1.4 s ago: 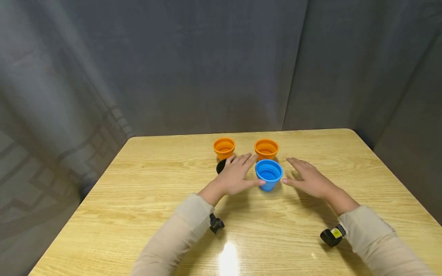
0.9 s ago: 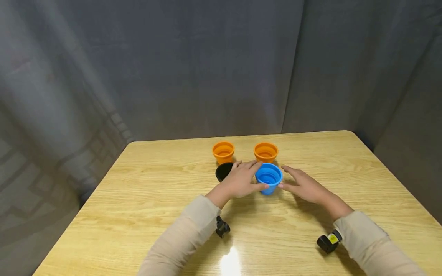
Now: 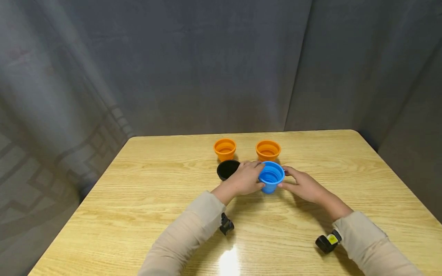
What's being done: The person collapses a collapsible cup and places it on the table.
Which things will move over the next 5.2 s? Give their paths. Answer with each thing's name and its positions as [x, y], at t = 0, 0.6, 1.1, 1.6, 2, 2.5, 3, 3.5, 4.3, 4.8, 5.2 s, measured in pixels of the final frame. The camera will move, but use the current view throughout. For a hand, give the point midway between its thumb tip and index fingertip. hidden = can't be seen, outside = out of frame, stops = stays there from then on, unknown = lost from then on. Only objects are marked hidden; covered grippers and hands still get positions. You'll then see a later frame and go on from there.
blue collapsible cup: [271, 176] [272, 177] [274, 175] [271, 173] [266, 175] [260, 182] [255, 196] [250, 205] [247, 206] [245, 212] [244, 213]
left hand: [270, 175] [271, 176] [272, 172] [269, 169] [264, 171] [254, 180] [248, 191] [244, 199] [241, 199] stops
right hand: [281, 177] [283, 175] [286, 172] [286, 168] [282, 170] [275, 176] [271, 187] [266, 190] [260, 197] [261, 205] [258, 205]

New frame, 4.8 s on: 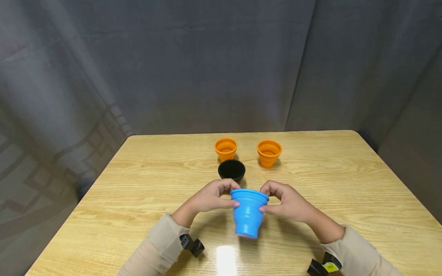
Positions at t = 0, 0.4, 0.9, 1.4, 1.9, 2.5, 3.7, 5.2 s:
blue collapsible cup: [249, 212] [247, 213] [247, 206] [247, 202] [247, 202] [246, 196] [244, 198] [246, 201]
left hand: [242, 201] [241, 203] [240, 199] [242, 194] [241, 197] [241, 190] [238, 194] [238, 195]
right hand: [264, 205] [261, 205] [260, 201] [259, 198] [259, 198] [258, 198] [254, 196] [258, 200]

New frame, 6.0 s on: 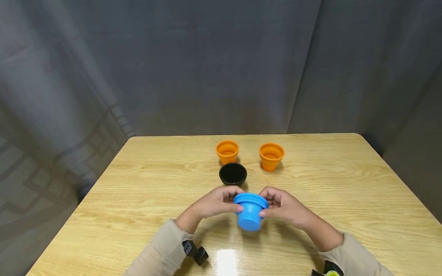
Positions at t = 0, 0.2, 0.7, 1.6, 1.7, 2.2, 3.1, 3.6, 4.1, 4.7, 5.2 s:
blue collapsible cup: [250, 211] [251, 211] [252, 211] [249, 202] [250, 204] [250, 204] [252, 201] [250, 201] [250, 203] [248, 205] [250, 201]
right hand: [262, 210] [263, 210] [262, 211] [260, 205] [261, 208] [259, 208] [262, 202] [261, 201] [262, 203] [260, 205] [265, 198]

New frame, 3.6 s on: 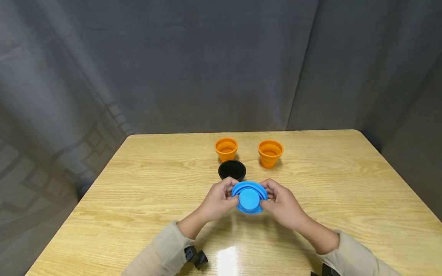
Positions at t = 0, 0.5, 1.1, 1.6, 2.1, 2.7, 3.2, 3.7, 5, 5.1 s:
blue collapsible cup: [249, 198] [249, 200] [247, 202] [248, 198] [249, 198] [252, 194] [255, 197] [263, 200] [280, 204] [282, 205]
left hand: [242, 196] [243, 199] [241, 202] [242, 197] [244, 196] [243, 192] [247, 197] [257, 200] [277, 204] [279, 205]
right hand: [260, 198] [261, 201] [259, 202] [264, 195] [263, 196] [264, 194] [267, 196] [276, 200] [293, 204] [294, 205]

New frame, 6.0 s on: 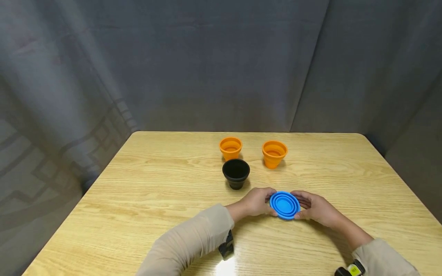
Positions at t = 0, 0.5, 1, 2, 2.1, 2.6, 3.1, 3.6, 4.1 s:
left hand: [282, 205] [281, 204] [277, 195] [244, 175] [241, 174] [229, 170] [227, 172] [230, 172] [231, 173]
right hand: [296, 206] [295, 204] [294, 195] [272, 184] [270, 183] [260, 177] [254, 174] stops

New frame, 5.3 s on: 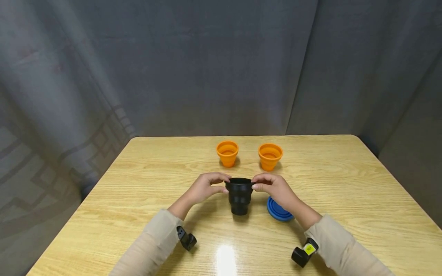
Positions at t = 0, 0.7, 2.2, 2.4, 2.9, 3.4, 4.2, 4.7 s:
black collapsible cup: [240, 195] [238, 197] [233, 205] [234, 205] [233, 206] [235, 201] [236, 191] [236, 192]
left hand: [231, 188] [229, 188] [229, 197] [230, 198] [229, 199] [229, 199] [233, 186] [231, 189]
right hand: [255, 185] [252, 190] [248, 204] [249, 204] [249, 205] [250, 205] [246, 194] [247, 193]

